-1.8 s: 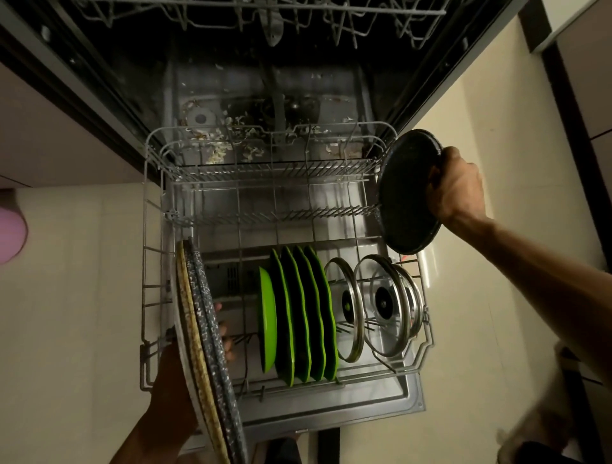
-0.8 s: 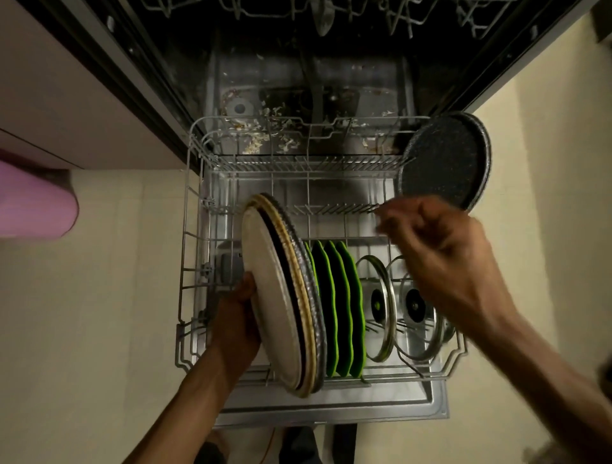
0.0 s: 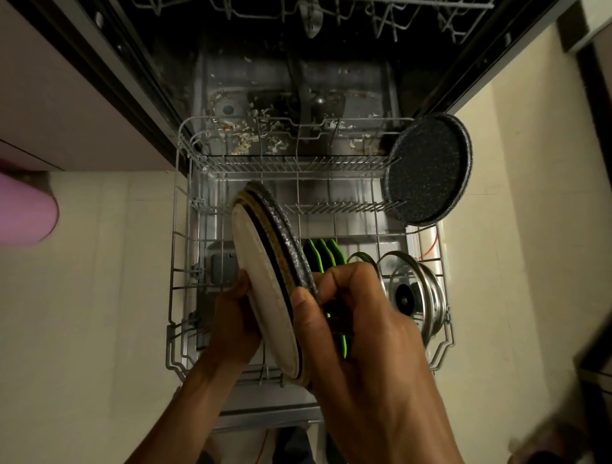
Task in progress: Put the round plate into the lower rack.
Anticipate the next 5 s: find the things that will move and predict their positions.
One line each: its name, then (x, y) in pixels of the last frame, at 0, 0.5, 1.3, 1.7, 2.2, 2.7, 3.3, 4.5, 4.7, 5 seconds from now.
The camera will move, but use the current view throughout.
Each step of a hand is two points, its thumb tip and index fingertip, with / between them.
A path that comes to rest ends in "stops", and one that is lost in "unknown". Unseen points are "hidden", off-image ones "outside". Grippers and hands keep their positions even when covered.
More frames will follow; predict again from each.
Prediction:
dark speckled round plate: (289, 247) (337, 287) (439, 192) (421, 183) (420, 164) (449, 161) stops
tan speckled round plate: (278, 263) (282, 290) (282, 293) (282, 295) (290, 285) (304, 242) (381, 240) (411, 183) (415, 184) (417, 177)
off-white round plate: (265, 290) (266, 295) (268, 296) (270, 296) (275, 287) (280, 282) (276, 279) (277, 284) (280, 279) (294, 269)
left hand: (260, 278)/(276, 286) (259, 273)/(270, 274) unknown
right hand: (293, 300)/(311, 297) (363, 271)/(364, 225) (481, 176)/(469, 164) (453, 158)/(457, 139) (418, 194)/(418, 175) (308, 272)/(303, 253) (444, 222)/(429, 199) (447, 162)/(451, 136) (441, 180)/(452, 147) (385, 217)/(379, 210)

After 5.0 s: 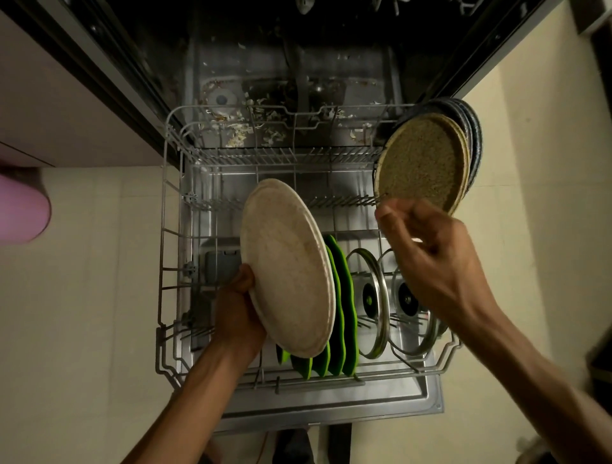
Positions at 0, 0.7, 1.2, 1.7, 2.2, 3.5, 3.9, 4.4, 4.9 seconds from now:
tan speckled round plate: (422, 165) (417, 159) (453, 155) stops
off-white round plate: (287, 268) (288, 274) (305, 264) (440, 173) (407, 180) (399, 164) stops
left hand: (256, 268)/(269, 261) (257, 272)/(270, 265) (262, 260)/(277, 250) (256, 252)/(264, 250) (250, 252)/(264, 254) (266, 245)/(278, 248) (297, 239)/(298, 236) outside/(244, 352) unknown
right hand: (386, 210)/(379, 202) (420, 189)/(446, 146) (334, 266)/(317, 252) (470, 184)/(460, 176) (429, 175)/(431, 168) (407, 180)/(427, 139) (347, 254)/(368, 224) (288, 427)/(330, 279) unknown

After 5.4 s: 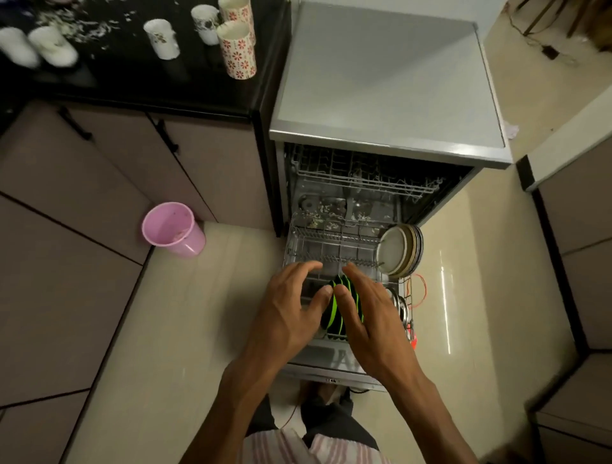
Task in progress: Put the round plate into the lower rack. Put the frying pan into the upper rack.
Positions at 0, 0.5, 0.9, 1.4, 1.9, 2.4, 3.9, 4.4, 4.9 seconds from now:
left hand: (330, 284)/(321, 257) (227, 258)/(214, 223) (76, 278)/(76, 240) outside outside outside outside outside outside
right hand: (341, 290)/(342, 262) (216, 263)/(229, 223) (24, 277)/(83, 228) outside outside outside outside outside outside

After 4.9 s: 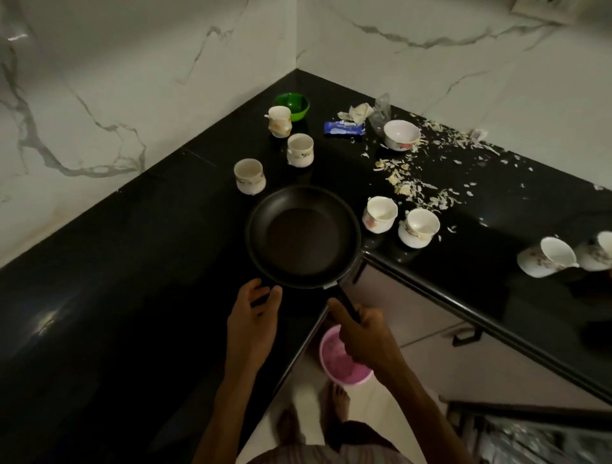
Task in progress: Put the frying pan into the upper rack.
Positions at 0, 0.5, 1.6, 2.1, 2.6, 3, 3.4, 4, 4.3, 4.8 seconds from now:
black and blue frying pan: (304, 237) (353, 291) outside outside outside outside outside outside outside outside
left hand: (279, 286)/(264, 278) (311, 312)/(310, 293) outside outside outside outside outside outside outside outside
right hand: (335, 308)/(336, 329) (376, 390)/(366, 405) outside outside outside outside outside outside outside outside

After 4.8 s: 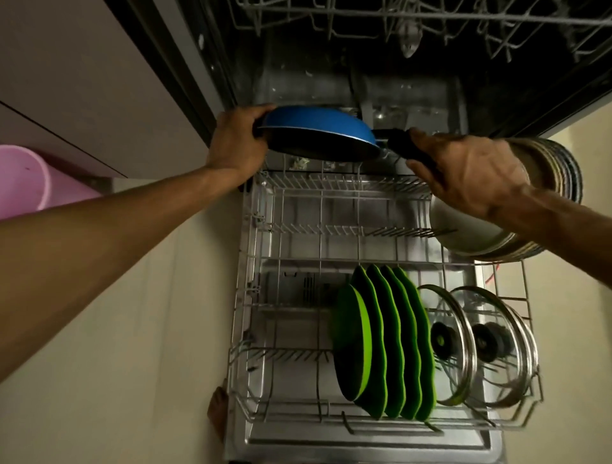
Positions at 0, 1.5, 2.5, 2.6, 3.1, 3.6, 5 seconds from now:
black and blue frying pan: (318, 134) (322, 152) (315, 163) (315, 163) (315, 163) (315, 163) hidden
lower dishwasher rack: (378, 273) (378, 273) (378, 273) (378, 273) (378, 265) (378, 221) (384, 107)
left hand: (268, 125)/(279, 105) (301, 161)/(283, 115) (351, 415)/(336, 366) (354, 426)/(344, 380) (368, 436)/(350, 390) (361, 358)/(354, 350) (367, 199)/(381, 130)
right hand: (413, 158)/(413, 133) (381, 203)/(383, 183) (376, 437)/(375, 397) (366, 462)/(366, 416) (368, 442)/(365, 430) (364, 357)/(359, 352) (381, 197)/(392, 137)

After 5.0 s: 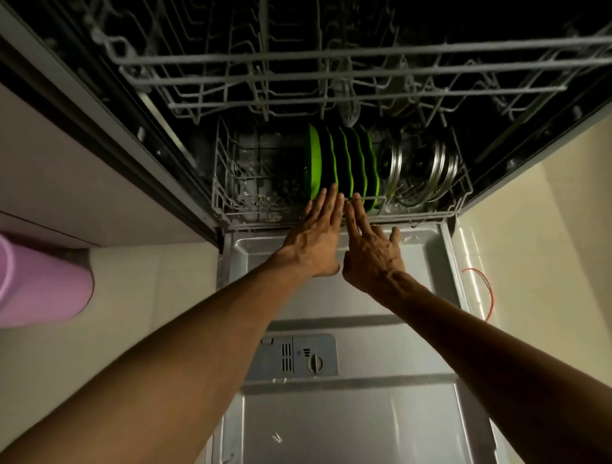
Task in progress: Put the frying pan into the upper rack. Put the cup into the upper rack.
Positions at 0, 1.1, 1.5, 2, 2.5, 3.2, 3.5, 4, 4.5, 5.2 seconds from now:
upper dishwasher rack: (339, 53) (342, 27) (359, 78) (375, 161) (406, 287) (433, 322) stops
left hand: (333, 260)/(338, 191) (285, 38)/(275, 49) (295, 118)/(276, 166) (313, 345)/(285, 375) outside unknown
right hand: (347, 256)/(350, 197) (360, 35)/(377, 97) (374, 115)/(383, 163) (421, 360)/(408, 362) outside unknown

